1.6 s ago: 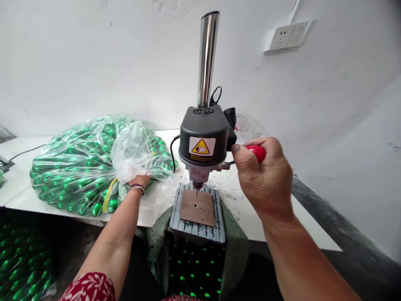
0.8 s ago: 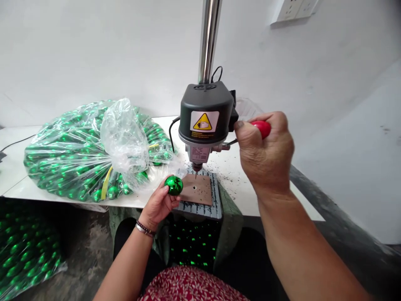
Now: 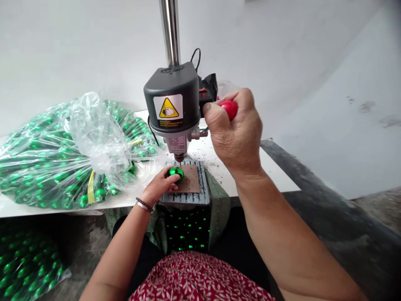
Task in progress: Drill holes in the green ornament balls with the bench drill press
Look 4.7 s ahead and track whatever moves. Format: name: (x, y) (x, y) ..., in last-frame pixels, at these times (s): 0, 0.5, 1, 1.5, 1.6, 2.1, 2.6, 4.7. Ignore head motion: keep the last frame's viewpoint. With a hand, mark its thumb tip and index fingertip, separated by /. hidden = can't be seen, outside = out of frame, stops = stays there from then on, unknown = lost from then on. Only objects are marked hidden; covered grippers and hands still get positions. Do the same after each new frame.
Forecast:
drill press lever with red knob: (228, 110) (226, 109) (229, 116) (230, 133) (230, 133) (228, 147) (226, 161) (232, 119)
green ornament ball: (176, 175) (180, 174) (182, 175) (184, 175) (184, 175) (184, 175) (184, 175) hidden
clear bag of green balls with yellow tie: (75, 156) (75, 156) (75, 156) (75, 156) (75, 156) (75, 156) (75, 156) (78, 141)
left hand: (181, 176)/(179, 170) (185, 177)/(181, 167) (187, 181)/(184, 168) (188, 182)/(185, 169) (188, 182)/(185, 169) (188, 183)/(185, 169) (187, 183)/(185, 170) (82, 163)/(74, 159)
right hand: (205, 100)/(213, 112) (203, 101)/(213, 112) (206, 107)/(215, 118) (210, 128)/(221, 136) (210, 128)/(222, 135) (211, 140)/(219, 148) (211, 152)/(215, 156) (207, 113)/(220, 120)

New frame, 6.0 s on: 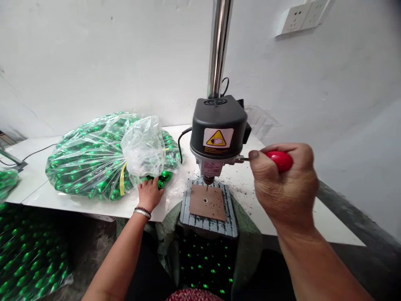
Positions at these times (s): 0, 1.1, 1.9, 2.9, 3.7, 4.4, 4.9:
drill press lever with red knob: (279, 161) (273, 134) (274, 133) (281, 147) (277, 186) (268, 203) (281, 154)
green ornament ball: (159, 184) (196, 193) (204, 197) (206, 197) (207, 197) (207, 198) (212, 220)
left hand: (161, 188)/(158, 179) (201, 198)/(193, 183) (205, 205)/(205, 189) (210, 204)/(206, 191) (211, 205)/(207, 192) (212, 206)/(207, 194) (209, 227)/(208, 206)
right hand: (254, 151)/(263, 154) (252, 123)/(259, 135) (250, 126)/(257, 133) (251, 139)/(269, 148) (255, 173)/(261, 181) (250, 185)/(254, 189) (255, 147)/(266, 150)

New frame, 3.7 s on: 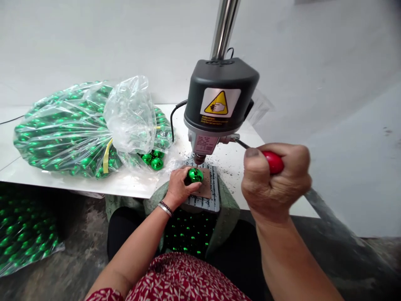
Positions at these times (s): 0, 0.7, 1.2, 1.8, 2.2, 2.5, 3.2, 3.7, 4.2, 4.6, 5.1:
drill press lever with red knob: (271, 162) (258, 179) (283, 127) (283, 133) (281, 133) (280, 132) (278, 90) (279, 90) (285, 104) (283, 138) (279, 151)
green ornament ball: (195, 176) (196, 177) (198, 196) hidden hidden hidden hidden hidden hidden hidden hidden
green ornament ball: (157, 164) (157, 164) (157, 164) (165, 164) (163, 164) (169, 172) (190, 175) (199, 177) (197, 177) (195, 177) (194, 177)
left hand: (198, 184)/(195, 172) (199, 184)/(196, 173) (194, 203)/(195, 184) (165, 171)/(158, 159) (169, 168)/(160, 156) (168, 171)/(167, 162) (188, 182)/(186, 168) (194, 184)/(196, 169) stops
right hand: (250, 148)/(255, 157) (242, 162)/(245, 166) (257, 118)/(267, 124) (257, 122)/(267, 128) (256, 121)/(265, 128) (255, 121)/(263, 128) (256, 82)/(274, 96) (256, 84)/(273, 96) (258, 97)/(273, 110) (259, 131)/(267, 137) (255, 144)/(260, 151)

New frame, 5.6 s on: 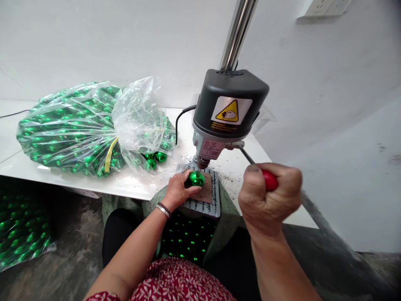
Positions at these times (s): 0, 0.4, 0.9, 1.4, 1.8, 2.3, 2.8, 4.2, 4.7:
drill press lever with red knob: (268, 180) (279, 168) (280, 100) stops
green ornament ball: (197, 180) (204, 176) (204, 176) (204, 176) (204, 176) (204, 176) (210, 182) (182, 295) (194, 300)
left hand: (198, 188)/(196, 174) (162, 198)/(168, 188) (159, 199)/(164, 193) (158, 209)/(162, 203) (161, 214)/(166, 206) (192, 194)/(182, 169) (203, 186)/(196, 165) (201, 259)/(193, 208) (202, 272)/(197, 218)
right hand: (249, 167)/(252, 171) (259, 155)/(263, 163) (251, 112)/(253, 108) (240, 118)/(236, 116) (235, 122)/(235, 111) (233, 127)/(234, 107) (230, 151)/(232, 132) (199, 254)/(201, 228) (205, 262)/(196, 237)

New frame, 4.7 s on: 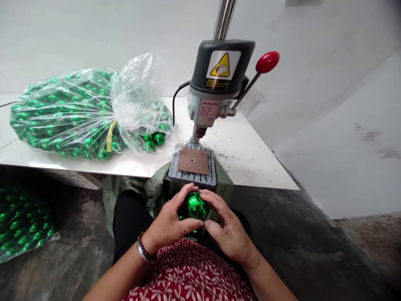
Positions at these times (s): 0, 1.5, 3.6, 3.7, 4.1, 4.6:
clear bag of green balls with yellow tie: (91, 114) (91, 114) (121, 116) (122, 116) (112, 111) (103, 111)
left hand: (203, 224)/(196, 185) (193, 220)/(189, 193) (83, 116)/(91, 122) (86, 120)/(93, 126) (92, 129)/(96, 134) (55, 123)/(61, 126)
right hand: (205, 218)/(196, 198) (195, 222)/(195, 195) unknown

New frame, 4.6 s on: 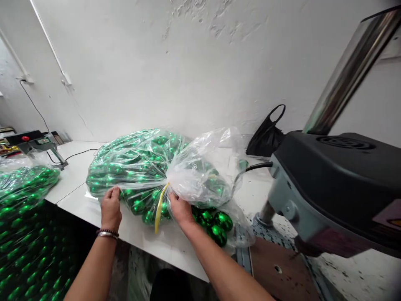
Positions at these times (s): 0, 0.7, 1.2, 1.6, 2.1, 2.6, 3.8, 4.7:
green ornament ball: hidden (221, 248) outside outside (272, 267) (268, 257) (279, 263) (276, 254)
left hand: (116, 186)/(119, 187) (229, 263)/(225, 243) unknown
right hand: (164, 192)/(168, 186) (212, 231)/(205, 234) outside/(273, 286) outside/(286, 294) outside/(290, 274) outside/(313, 297) unknown

